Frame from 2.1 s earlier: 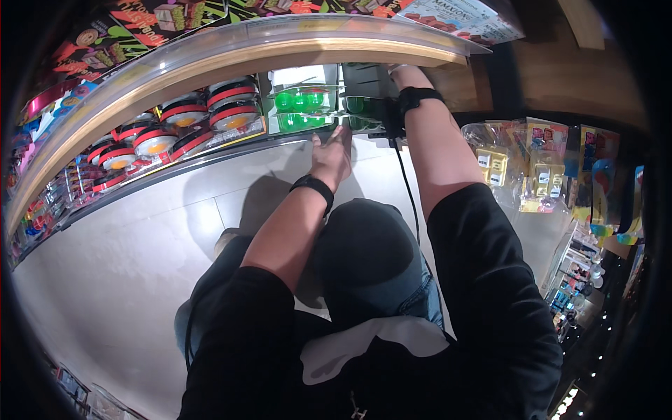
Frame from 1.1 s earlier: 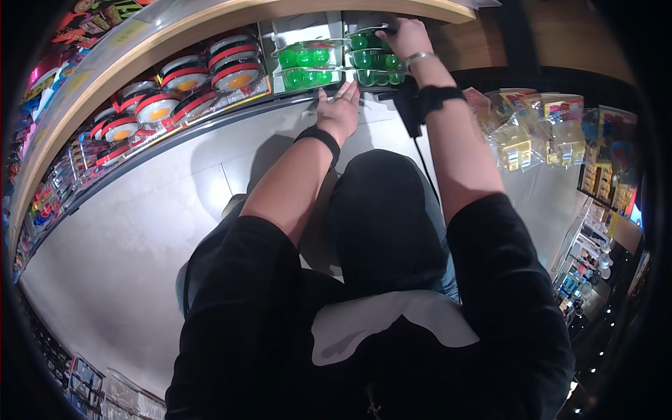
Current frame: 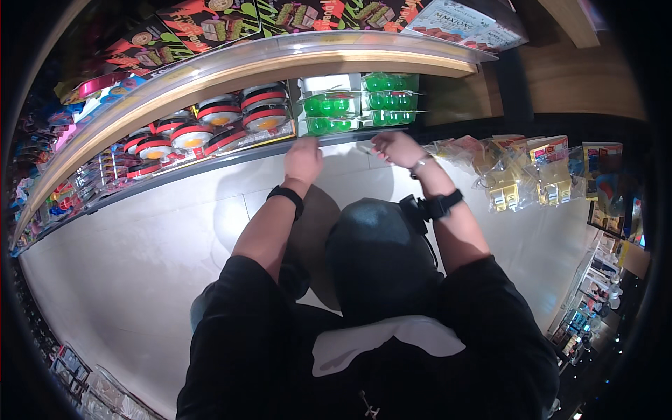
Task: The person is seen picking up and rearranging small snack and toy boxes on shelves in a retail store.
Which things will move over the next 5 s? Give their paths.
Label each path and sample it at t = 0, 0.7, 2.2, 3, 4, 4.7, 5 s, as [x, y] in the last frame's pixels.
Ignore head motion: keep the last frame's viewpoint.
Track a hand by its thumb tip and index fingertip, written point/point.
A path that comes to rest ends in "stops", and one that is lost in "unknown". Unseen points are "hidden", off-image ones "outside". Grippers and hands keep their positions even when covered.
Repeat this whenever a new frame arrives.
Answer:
fried-egg toy pan with red rim: [153, 149] [153, 149] [153, 149] [150, 150] [136, 149] [118, 163] [104, 167]
fried-egg toy pan with red rim: [225, 140] [225, 140] [225, 140] [188, 148] [186, 139] stops
left hand: [324, 150]/[323, 145] [312, 162]/[315, 151] [180, 151]/[170, 132] [155, 169]/[139, 146] [127, 165]/[117, 152] [113, 174]/[100, 163] [99, 180]/[85, 168]
right hand: [383, 142]/[377, 137] [351, 165]/[344, 157] [247, 141]/[232, 129] [186, 155]/[180, 135] [183, 152]/[181, 136] [191, 143]/[194, 126] [192, 144]/[193, 129]

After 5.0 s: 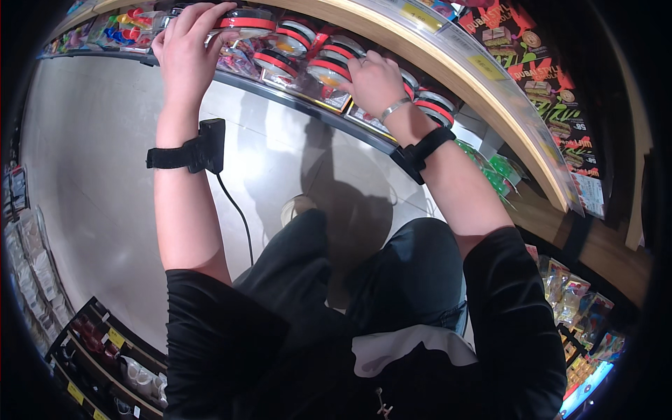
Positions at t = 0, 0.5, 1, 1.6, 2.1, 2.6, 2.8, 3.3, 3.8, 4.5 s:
fried-egg toy pan with red rim: [247, 23] [241, 18] [355, 111] [413, 165] [408, 144] [454, 66] [461, 66] hidden hidden hidden
left hand: [235, 30]/[235, 2] [227, 27]/outside [344, 113]/[362, 79] [362, 84]/[359, 55] [336, 86]/[331, 62] [332, 79]/[333, 56] [332, 80]/[334, 55] [356, 101]/[360, 84] [234, 340]/[236, 336] [129, 366]/[132, 359]
right hand: [344, 87]/[356, 75] [347, 92]/[363, 69] [380, 179]/[396, 119] [416, 175]/[419, 163] [415, 150]/[416, 140] [464, 75]/[463, 71] [478, 66]/[482, 64] [452, 124]/[458, 122] [403, 363]/[412, 356] [124, 368]/[128, 363]

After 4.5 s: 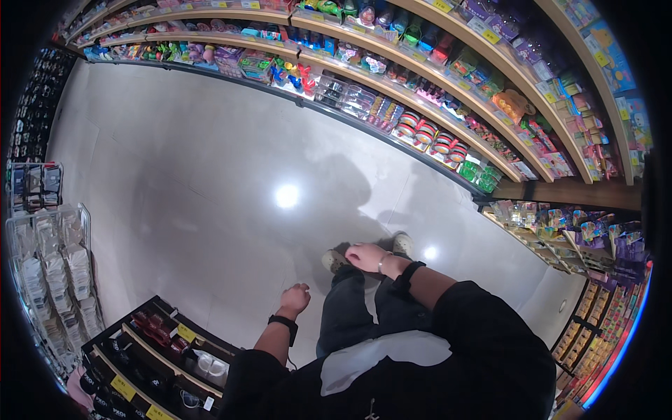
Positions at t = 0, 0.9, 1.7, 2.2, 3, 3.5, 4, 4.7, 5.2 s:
left hand: [308, 292]/[308, 288] [352, 123]/[351, 119] [362, 117]/[356, 112] stops
right hand: [355, 257]/[353, 257] [372, 109]/[374, 108] [374, 102]/[373, 102] [373, 103]/[372, 104] [371, 104]/[370, 102] [374, 100]/[372, 98] stops

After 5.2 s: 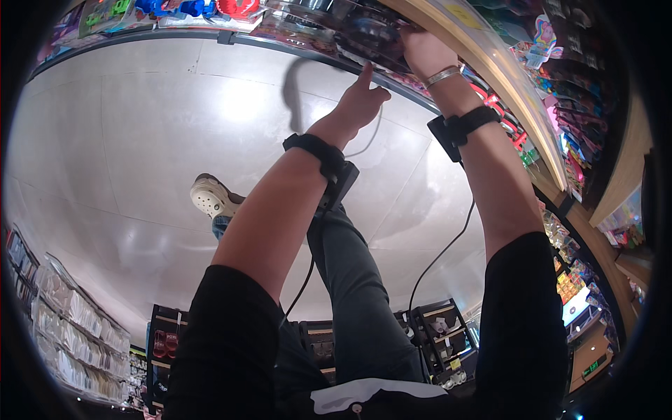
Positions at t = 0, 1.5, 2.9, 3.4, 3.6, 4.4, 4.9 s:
dark pink clear plastic package: [371, 37] [359, 29] hidden hidden hidden hidden hidden
left hand: [388, 94]/[365, 65] [390, 82]/[370, 49] unknown
right hand: [406, 40]/[408, 36] [384, 32]/[387, 23] outside outside/[332, 410] [328, 399]/[346, 383] [65, 344]/[74, 332] [59, 87]/[65, 70]

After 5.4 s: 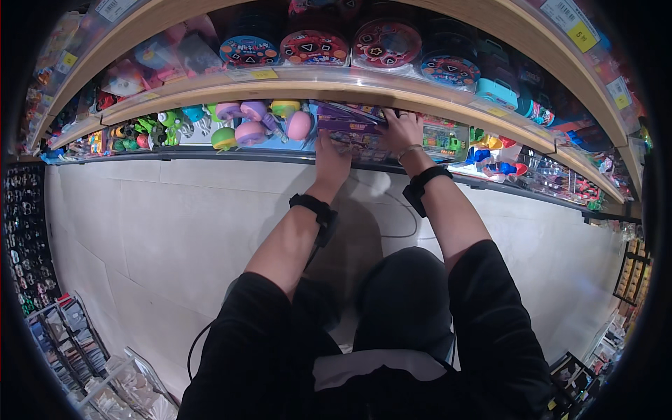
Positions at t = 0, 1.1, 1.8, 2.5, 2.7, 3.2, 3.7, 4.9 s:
purple prize-wheel toy box: [355, 120] [358, 125] [358, 125] [366, 121] [355, 150] [343, 151] [343, 141] [332, 140]
left hand: [347, 152]/[325, 130] [229, 269]/[224, 228] [305, 226]/[304, 196] [333, 127]/[321, 125] [313, 157]/[305, 159] [287, 182]/[289, 155] [281, 155]/[297, 136] [268, 157]/[285, 135]
right hand: [379, 129]/[385, 108] [400, 261]/[403, 230] [394, 182]/[384, 176] [401, 120]/[403, 129] [403, 147]/[400, 153] [404, 188]/[412, 163] [417, 161]/[405, 148] [412, 162]/[400, 146]

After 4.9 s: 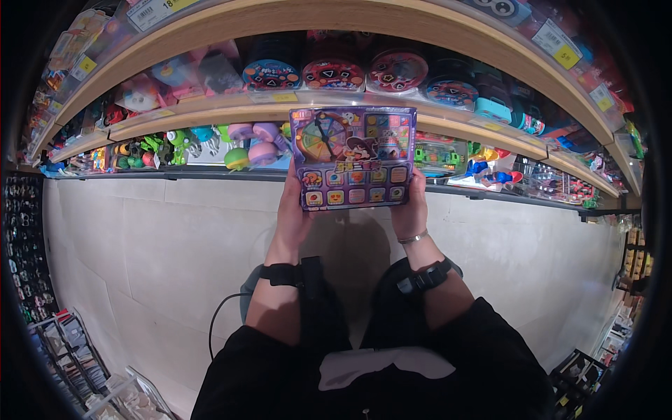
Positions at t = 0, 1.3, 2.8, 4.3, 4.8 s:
purple prize-wheel toy box: [353, 159] [351, 158] [350, 183] stops
left hand: [291, 175]/[304, 154] [282, 177]/[294, 156] [314, 195]/[312, 174] [313, 194]/[312, 175] unknown
right hand: [420, 177]/[408, 163] [421, 177]/[406, 160] [384, 178]/[383, 168] stops

